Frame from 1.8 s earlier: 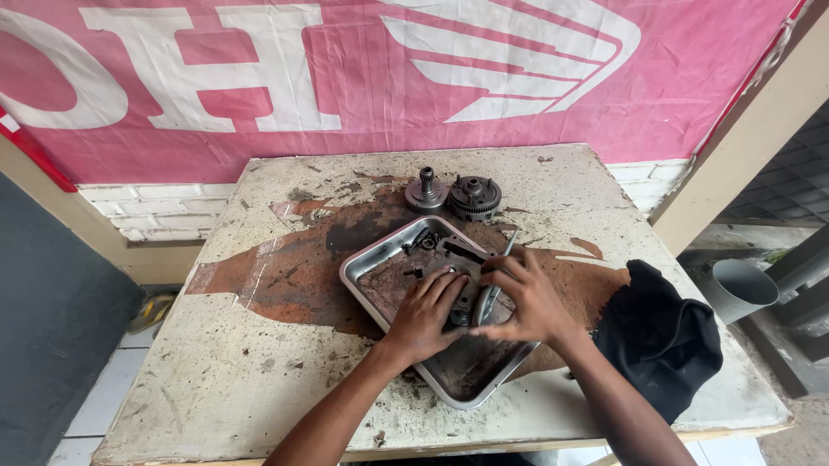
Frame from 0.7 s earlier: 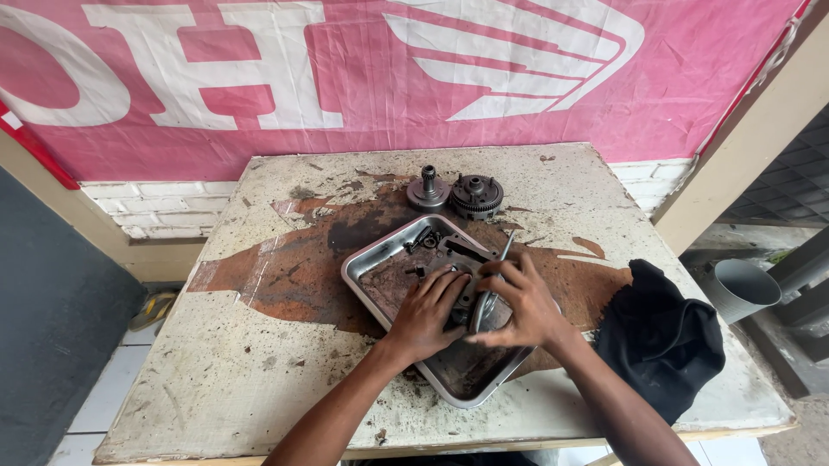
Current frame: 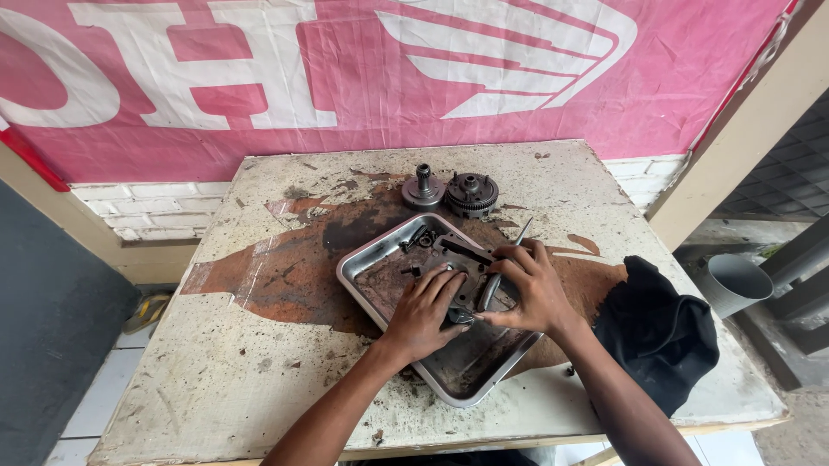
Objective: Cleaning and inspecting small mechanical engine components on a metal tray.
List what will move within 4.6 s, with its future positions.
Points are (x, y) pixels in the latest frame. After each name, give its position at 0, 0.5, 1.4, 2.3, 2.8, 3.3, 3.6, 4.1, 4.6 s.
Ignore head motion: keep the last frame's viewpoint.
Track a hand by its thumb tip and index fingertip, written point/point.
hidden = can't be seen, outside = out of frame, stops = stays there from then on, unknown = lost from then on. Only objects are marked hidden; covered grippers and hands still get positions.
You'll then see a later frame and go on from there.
curved gray rod tool: (496, 277) (496, 283) (481, 297) (498, 283) (500, 278) (500, 276) (478, 295) (478, 300) (485, 295)
right hand: (476, 319)/(490, 274) (474, 327)/(485, 277) (457, 355)/(469, 306) (471, 331)/(486, 284) (474, 320)/(492, 274) (477, 318)/(493, 273) (459, 356)/(467, 303) (457, 360)/(466, 308) (465, 350)/(473, 299)

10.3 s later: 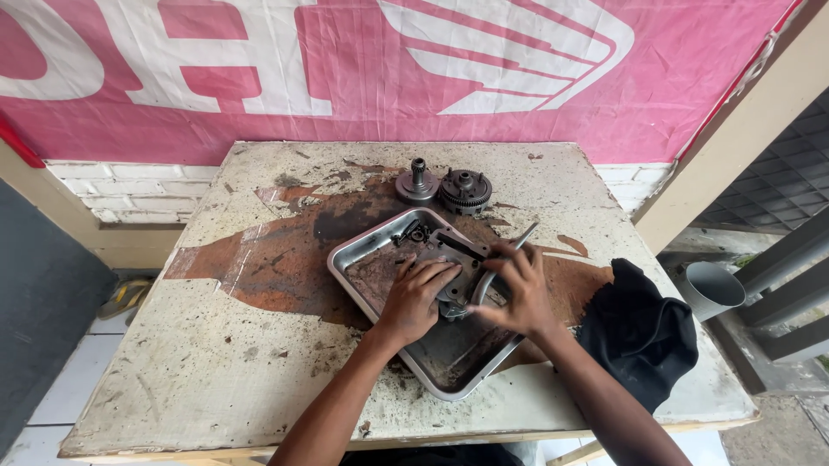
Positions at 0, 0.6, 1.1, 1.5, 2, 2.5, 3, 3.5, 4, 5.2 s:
curved gray rod tool: (491, 272) (488, 280) (490, 283) (494, 279) (493, 277) (490, 281) (491, 279) (484, 283) (487, 282) (466, 299)
right hand: (462, 316)/(479, 268) (459, 330)/(473, 281) (465, 332)/(477, 283) (469, 322)/(482, 277) (460, 318)/(480, 275) (456, 319)/(478, 278) (456, 323)/(478, 280) (456, 330)/(473, 283) (459, 328)/(473, 283) (445, 348)/(452, 304)

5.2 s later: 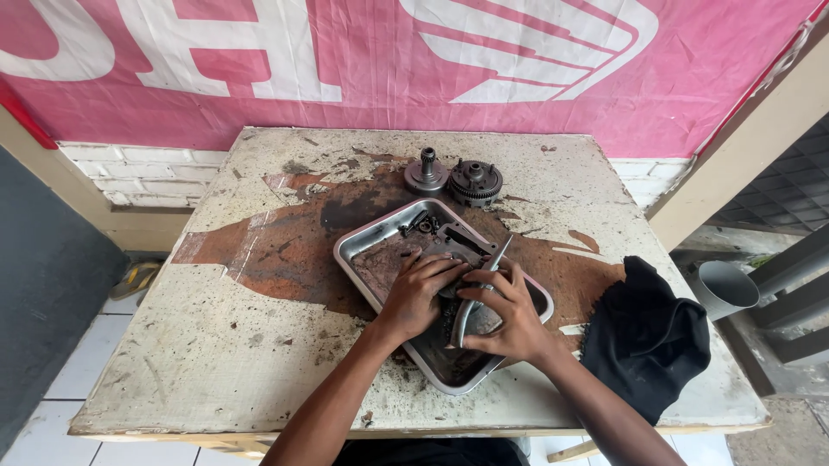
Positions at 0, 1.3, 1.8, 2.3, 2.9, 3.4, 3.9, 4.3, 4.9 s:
curved gray rod tool: (474, 291) (499, 271) (499, 269) (501, 266) (495, 276) (495, 273) (490, 276) stops
right hand: (452, 341)/(460, 296) (468, 316)/(486, 270) (468, 311)/(486, 267) (470, 306)/(489, 261) (467, 320)/(481, 271) (468, 318)/(481, 268) (466, 334)/(475, 278) (466, 340)/(472, 285) (467, 331)/(478, 283)

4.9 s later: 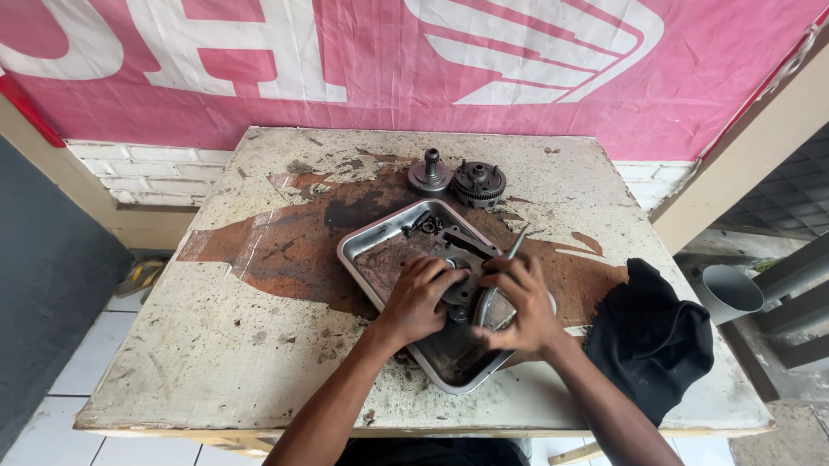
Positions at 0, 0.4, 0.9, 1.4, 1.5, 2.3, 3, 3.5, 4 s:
left hand: (440, 298)/(464, 272) (461, 313)/(466, 271) (459, 311)/(466, 270) (459, 308)/(464, 270) (458, 309)/(464, 270) (467, 307)/(466, 269) (464, 305)/(467, 268) (456, 305)/(464, 268) (469, 312)/(461, 269)

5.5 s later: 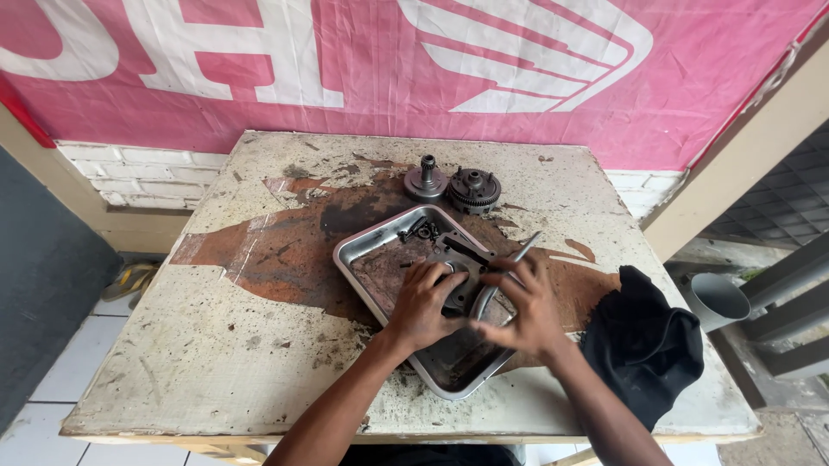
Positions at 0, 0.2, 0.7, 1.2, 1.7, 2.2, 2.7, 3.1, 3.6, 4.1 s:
curved gray rod tool: (494, 283) (485, 291) (482, 291) (498, 279) (505, 272) stops
right hand: (464, 329)/(478, 283) (457, 342)/(468, 293) (458, 342)/(468, 293) (472, 321)/(488, 278) (477, 308)/(493, 270) (475, 310)/(494, 271) (479, 306)/(497, 272) (475, 312)/(490, 276) (476, 311)/(495, 275) (478, 308)/(497, 272)

